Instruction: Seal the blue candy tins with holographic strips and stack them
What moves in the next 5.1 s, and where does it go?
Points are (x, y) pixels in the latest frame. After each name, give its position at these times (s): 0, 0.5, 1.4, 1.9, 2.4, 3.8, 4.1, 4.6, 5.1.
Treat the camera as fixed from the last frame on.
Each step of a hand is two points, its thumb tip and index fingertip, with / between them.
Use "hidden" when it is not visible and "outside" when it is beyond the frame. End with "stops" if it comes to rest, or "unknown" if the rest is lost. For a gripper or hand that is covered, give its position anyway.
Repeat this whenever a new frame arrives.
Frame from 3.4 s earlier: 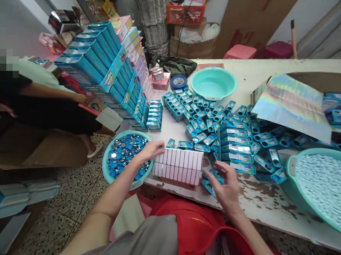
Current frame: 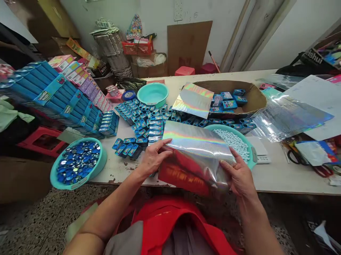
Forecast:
holographic sticker sheet: (194, 157) (184, 157) (135, 199) (107, 183) (98, 156) (104, 154) (105, 156) (72, 146) (101, 151)
left hand: (172, 151)/(172, 141) (160, 153)/(162, 150) (112, 173)/(112, 174) (91, 165)/(92, 166) (118, 145)/(122, 145) (127, 143)/(129, 146) (128, 143)/(130, 146) (89, 125)/(92, 134) (106, 140)/(110, 135)
right hand: (222, 159)/(229, 147) (215, 159)/(218, 153) (156, 166)/(160, 169) (135, 159)/(137, 153) (123, 145)/(126, 142) (130, 154)/(132, 145) (129, 155)/(131, 148) (113, 134)/(119, 125) (121, 142)/(122, 142)

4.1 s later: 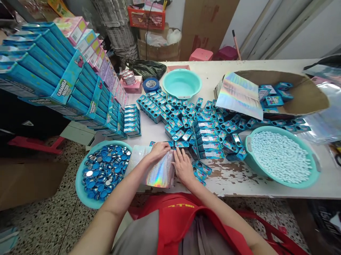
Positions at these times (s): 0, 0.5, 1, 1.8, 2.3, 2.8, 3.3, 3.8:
holographic sticker sheet: (150, 167) (153, 177) (150, 163) (152, 169) (151, 171) (151, 170) (147, 162) (147, 161)
small holographic strip: hidden hidden hidden hidden hidden hidden (165, 152) (191, 140)
left hand: (169, 148)/(170, 151) (154, 136)/(152, 147) (149, 146)/(149, 139) (163, 147)/(160, 152) (163, 149)/(161, 153) (164, 149)/(159, 152) (160, 145)/(158, 149) (191, 139)/(188, 144)
right hand: (173, 162)/(172, 153) (167, 142)/(169, 128) (162, 147)/(162, 147) (171, 151)/(167, 144) (169, 159)/(167, 151) (171, 150)/(172, 142) (171, 156)/(169, 158) (195, 137)/(194, 138)

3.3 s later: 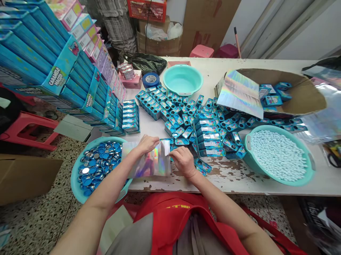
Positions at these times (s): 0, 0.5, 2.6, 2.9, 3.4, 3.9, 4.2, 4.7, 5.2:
small holographic strip: (166, 149) (193, 137) hidden hidden hidden hidden hidden hidden hidden
display tray full of blue tins: (208, 136) (208, 136) (122, 109) stops
left hand: (159, 142)/(157, 146) (193, 136)/(190, 141) (120, 103)/(121, 103) (122, 103)/(116, 98) (146, 123)/(146, 120) (168, 132)/(170, 132) (165, 153)/(169, 150) (170, 216)/(172, 211) (161, 250)/(163, 242)
right hand: (171, 153)/(169, 155) (197, 134)/(196, 135) unknown

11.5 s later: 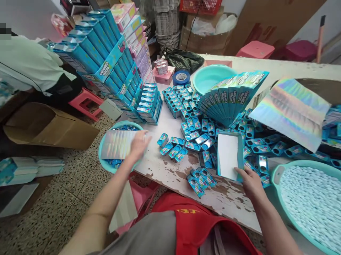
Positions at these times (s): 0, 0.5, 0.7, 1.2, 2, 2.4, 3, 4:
blue cardboard display tray: (230, 156) (221, 164) (226, 166) (239, 187) (234, 196) (241, 209) (239, 200) (242, 192)
bunch of blue candy tins: (174, 151) (179, 152) (178, 155) (178, 155) (159, 156) (233, 192) (233, 177) (238, 180)
left hand: (151, 139)/(149, 133) (186, 156)/(174, 144) (183, 160)/(171, 144) (177, 159)/(191, 164) (167, 161)/(169, 147) (253, 211)/(244, 173) (243, 196)/(257, 177) (176, 143)/(179, 141)
right hand: (234, 168)/(233, 168) (228, 174)/(227, 168) (231, 176)/(229, 170) (246, 202)/(242, 196) (238, 204)/(238, 196) (242, 204)/(238, 197) (240, 201)/(237, 199) (196, 150)/(194, 147)

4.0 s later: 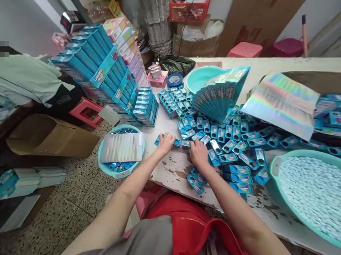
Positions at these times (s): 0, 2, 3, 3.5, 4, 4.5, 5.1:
blue cardboard display tray: (238, 183) (238, 183) (235, 195) (229, 185) (231, 179) (250, 189) (238, 181)
bunch of blue candy tins: (173, 142) (174, 143) (260, 219) (242, 201) (239, 196) stops
left hand: (172, 142)/(176, 140) (179, 144)/(171, 131) (258, 230)/(264, 201) (250, 214)/(263, 196) (265, 226)/(270, 196) (226, 101)/(225, 80) (218, 87)/(219, 71)

